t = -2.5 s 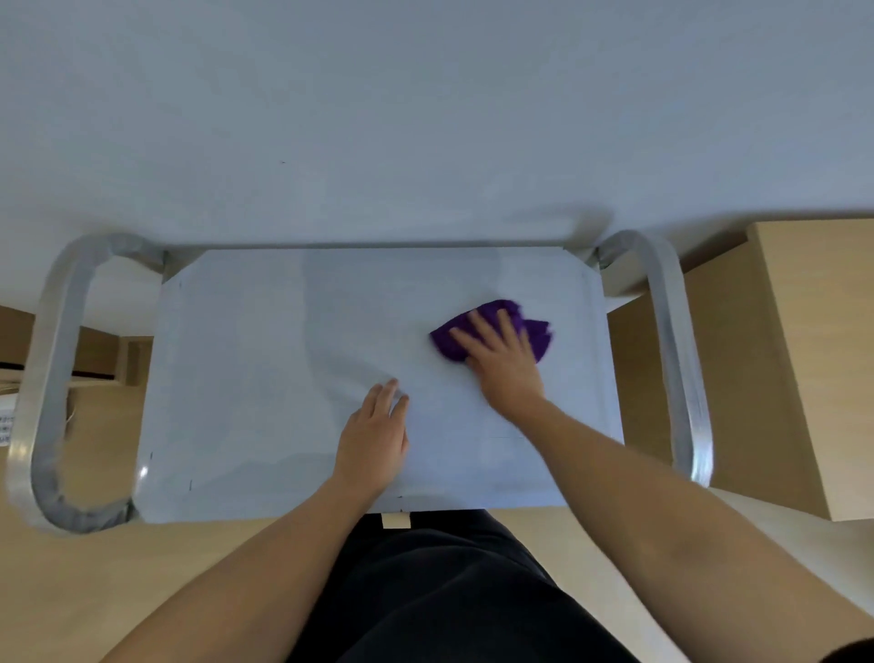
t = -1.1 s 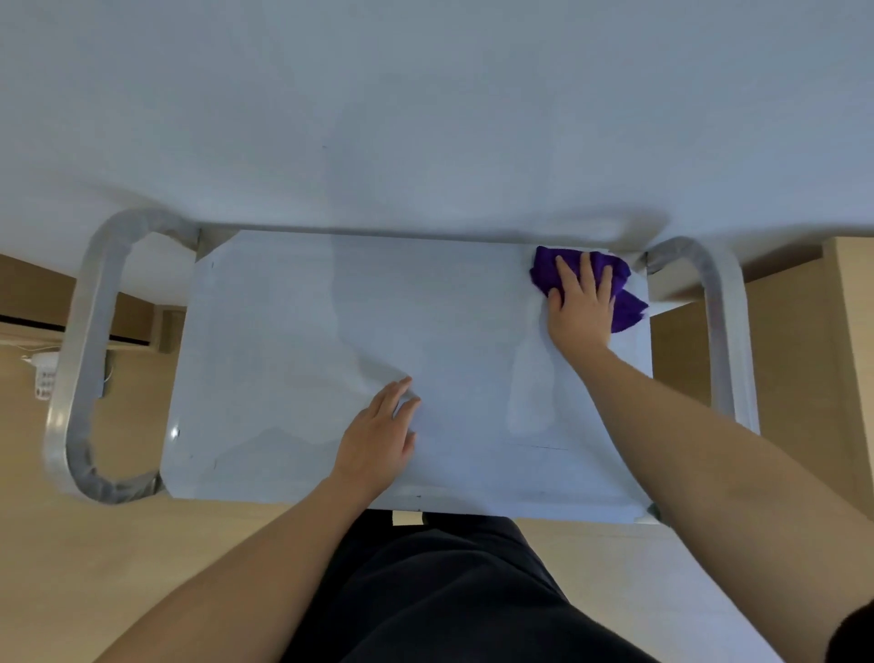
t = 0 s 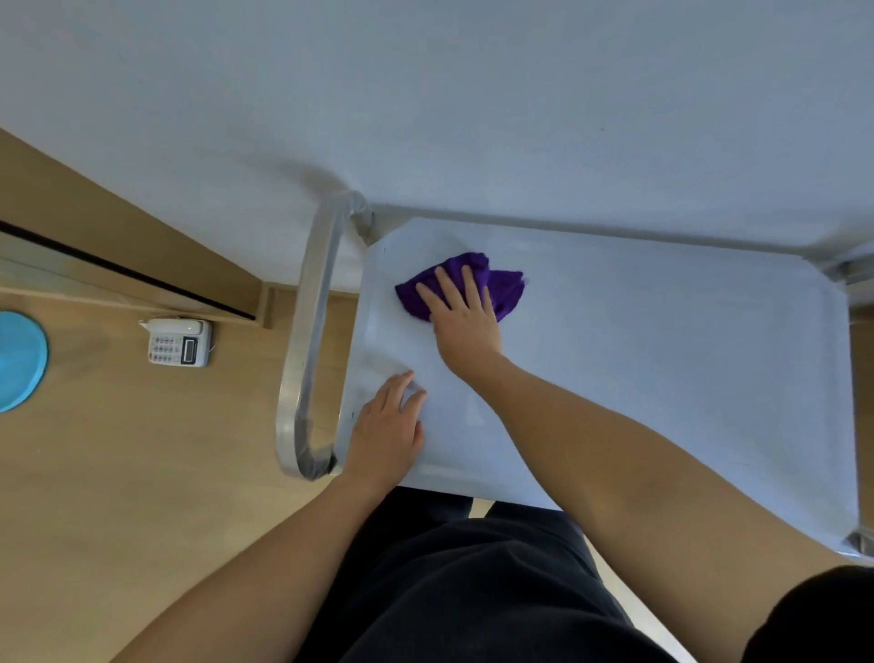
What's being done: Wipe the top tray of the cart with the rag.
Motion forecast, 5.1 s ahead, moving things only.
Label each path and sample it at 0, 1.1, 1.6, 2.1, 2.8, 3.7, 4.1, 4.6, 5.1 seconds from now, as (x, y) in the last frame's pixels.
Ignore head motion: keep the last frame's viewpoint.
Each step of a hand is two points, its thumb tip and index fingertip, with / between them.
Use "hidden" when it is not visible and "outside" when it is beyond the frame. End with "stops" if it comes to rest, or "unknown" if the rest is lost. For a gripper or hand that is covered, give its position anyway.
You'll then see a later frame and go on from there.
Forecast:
purple rag: (460, 287) (799, 375) (804, 451) (801, 468) (810, 296) (744, 467) (677, 459) (491, 423) (461, 402)
left hand: (417, 419)/(421, 389) (664, 478)/(677, 440) (669, 491)/(684, 445) (666, 486)/(688, 448) (663, 473)/(688, 447) (651, 476)/(675, 453) (514, 472)/(525, 444) (387, 475)/(395, 441) (387, 476)/(393, 439)
right hand: (443, 323)/(425, 282) (763, 385)/(762, 353) (770, 462)/(765, 427) (763, 492)/(767, 449) (784, 301)/(776, 272) (715, 495)/(712, 449) (640, 466)/(645, 423) (475, 453)/(461, 412) (444, 433)/(430, 386)

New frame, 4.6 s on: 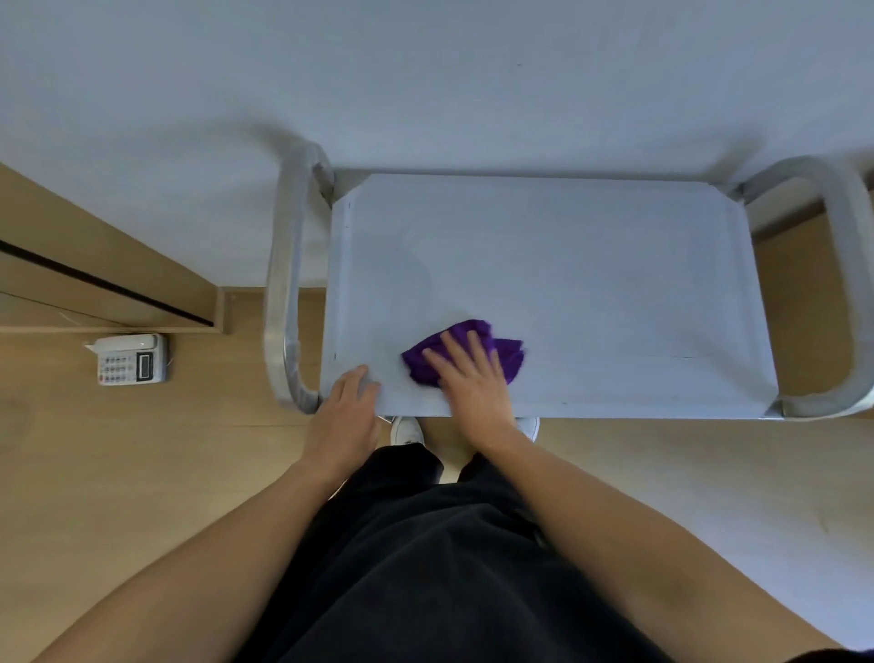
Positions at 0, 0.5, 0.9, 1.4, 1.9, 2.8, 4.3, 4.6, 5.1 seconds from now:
purple rag: (463, 353) (433, 338) (624, 324) (547, 303) (553, 270) (530, 208) (399, 336) (485, 347) (583, 379)
left hand: (372, 412)/(376, 383) (372, 415)/(373, 381) (430, 387)/(438, 360) (489, 366)/(495, 337) (487, 368)/(490, 336) (413, 375)/(405, 343) (366, 421)/(375, 403) (401, 415)/(410, 394) (488, 414)/(497, 398)
right hand: (452, 384)/(434, 346) (421, 369)/(402, 327) (603, 329)/(609, 297) (535, 329)/(518, 299) (535, 292)/(518, 263) (511, 218)/(508, 193) (393, 366)/(364, 341) (466, 366)/(454, 337) (570, 388)/(569, 362)

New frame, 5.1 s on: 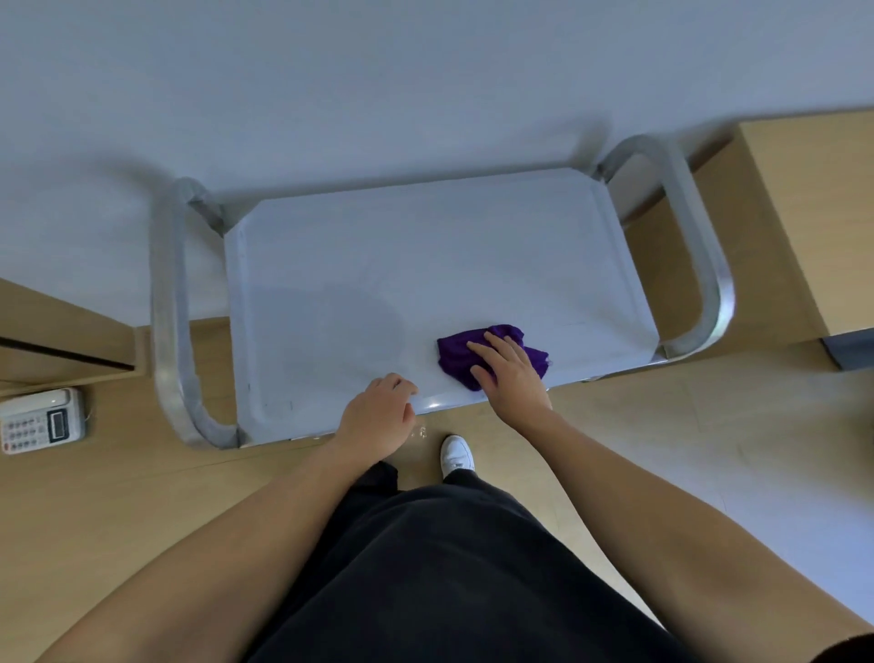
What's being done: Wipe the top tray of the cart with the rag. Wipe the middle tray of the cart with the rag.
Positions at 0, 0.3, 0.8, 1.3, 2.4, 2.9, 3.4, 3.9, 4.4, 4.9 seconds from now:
purple rag: (489, 355) (484, 356) (490, 358) (484, 343) (378, 472) (343, 529) (356, 434) (351, 403) (339, 377) (344, 395)
left hand: (405, 401)/(414, 386) (444, 371)/(437, 353) (469, 353)/(468, 343) (444, 348)/(440, 331) (337, 535)/(343, 541) (289, 572)/(301, 574) (319, 457)/(321, 443) (316, 431)/(322, 427) stops
right hand: (478, 365)/(475, 342) (503, 351)/(513, 327) (496, 353)/(499, 323) (518, 330)/(510, 307) (371, 489)/(379, 459) (332, 544)/(347, 511) (348, 441)/(357, 421) (332, 416)/(332, 389) (320, 388)/(315, 364) (327, 408)/(318, 389)

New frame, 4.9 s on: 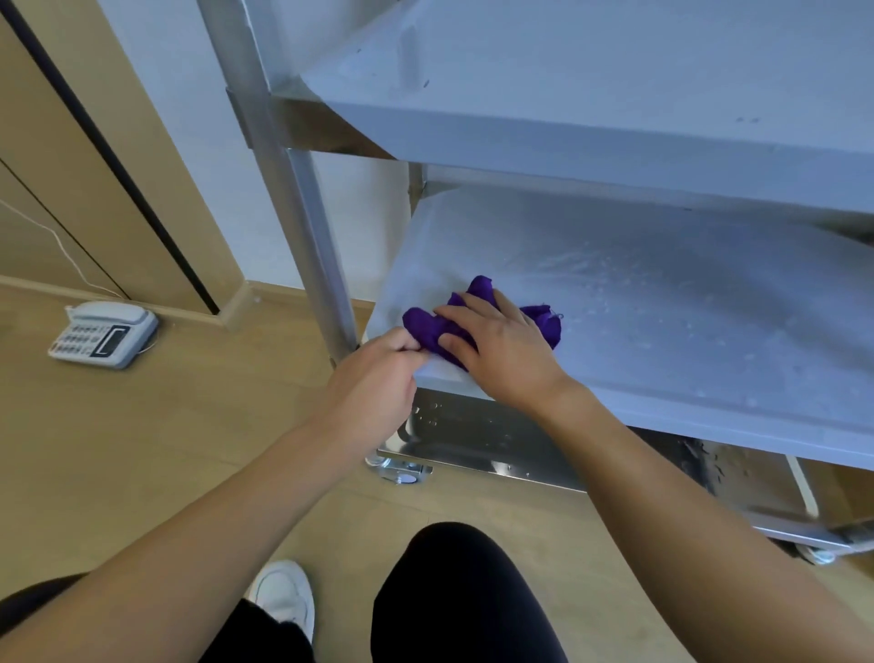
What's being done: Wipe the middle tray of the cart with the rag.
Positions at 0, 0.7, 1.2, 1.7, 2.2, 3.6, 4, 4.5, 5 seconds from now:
purple rag: (481, 324) (454, 260) (453, 305) (518, 308) (605, 323) (516, 257) (532, 252) (574, 252) (611, 295)
left hand: (404, 365)/(431, 353) (413, 355)/(419, 349) (421, 365)/(411, 360) (480, 352)/(477, 346) (529, 359)/(527, 356) (492, 333)/(482, 319) (491, 329)/(479, 322) stops
right hand: (444, 329)/(440, 302) (421, 258)/(420, 246) (422, 309)/(417, 287) (483, 309)/(485, 285) (569, 317)/(575, 293) (488, 250)/(487, 235) (504, 242)/(504, 228) (549, 241)/(547, 229) (583, 295)/(581, 271)

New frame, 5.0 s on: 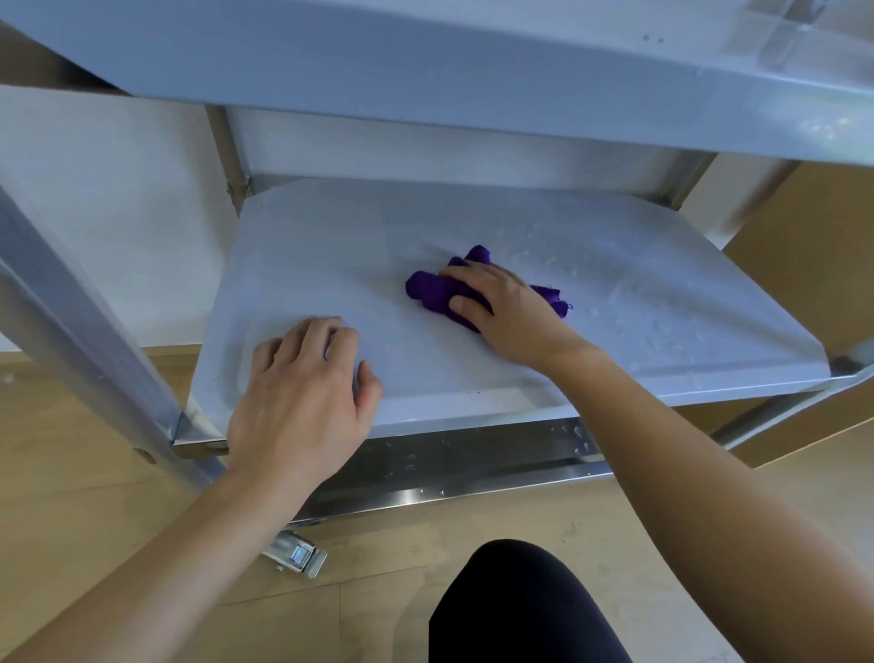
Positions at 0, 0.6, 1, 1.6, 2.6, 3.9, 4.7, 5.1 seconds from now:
purple rag: (483, 291) (521, 256) (435, 301) (437, 302) (388, 333) (299, 322) (289, 201) (302, 227)
left hand: (359, 366)/(339, 357) (367, 369)/(346, 360) (358, 364)/(342, 356) (348, 374)/(342, 357) (284, 397)/(270, 393) (243, 392)/(246, 378) (288, 353)/(286, 343) (286, 355)/(284, 344)
right hand: (456, 296)/(447, 269) (488, 246)/(486, 232) (403, 306)/(393, 282) (399, 301)/(393, 278) (345, 350)/(331, 320) (279, 341)/(246, 299) (279, 211)/(271, 184) (294, 240)/(276, 217)

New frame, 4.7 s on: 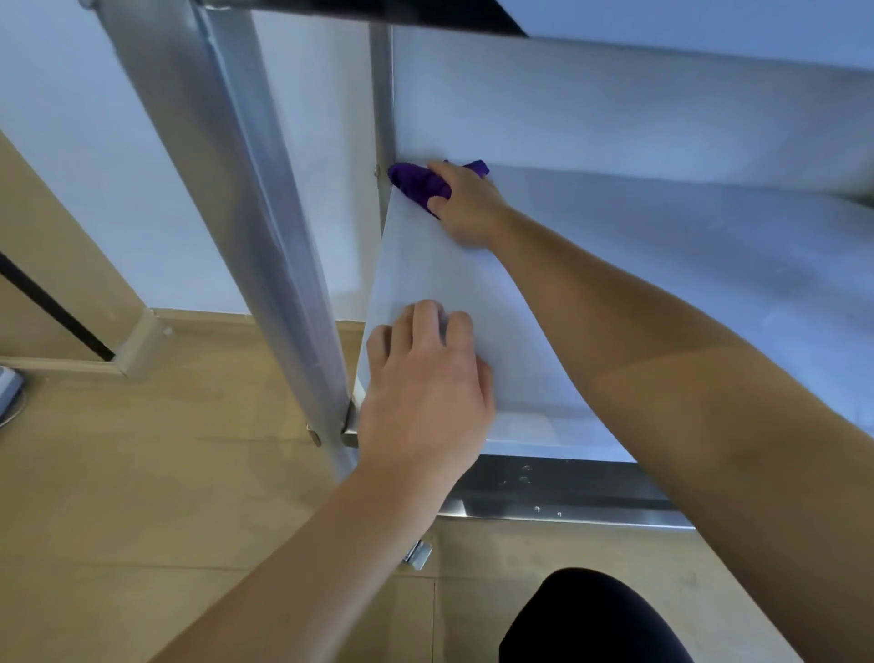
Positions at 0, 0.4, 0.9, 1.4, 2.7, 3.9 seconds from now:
purple rag: (445, 187) (459, 215) (577, 343) (786, 368) outside (820, 327)
left hand: (458, 352)/(449, 340) (457, 354)/(448, 341) (458, 349)/(451, 342) (722, 405)/(709, 387) (824, 430)/(806, 406) (821, 433)/(814, 420)
right hand: (435, 198)/(428, 169) (452, 229)/(433, 204) (569, 364)/(548, 314) (780, 386)/(759, 330) outside (803, 333)/(778, 294)

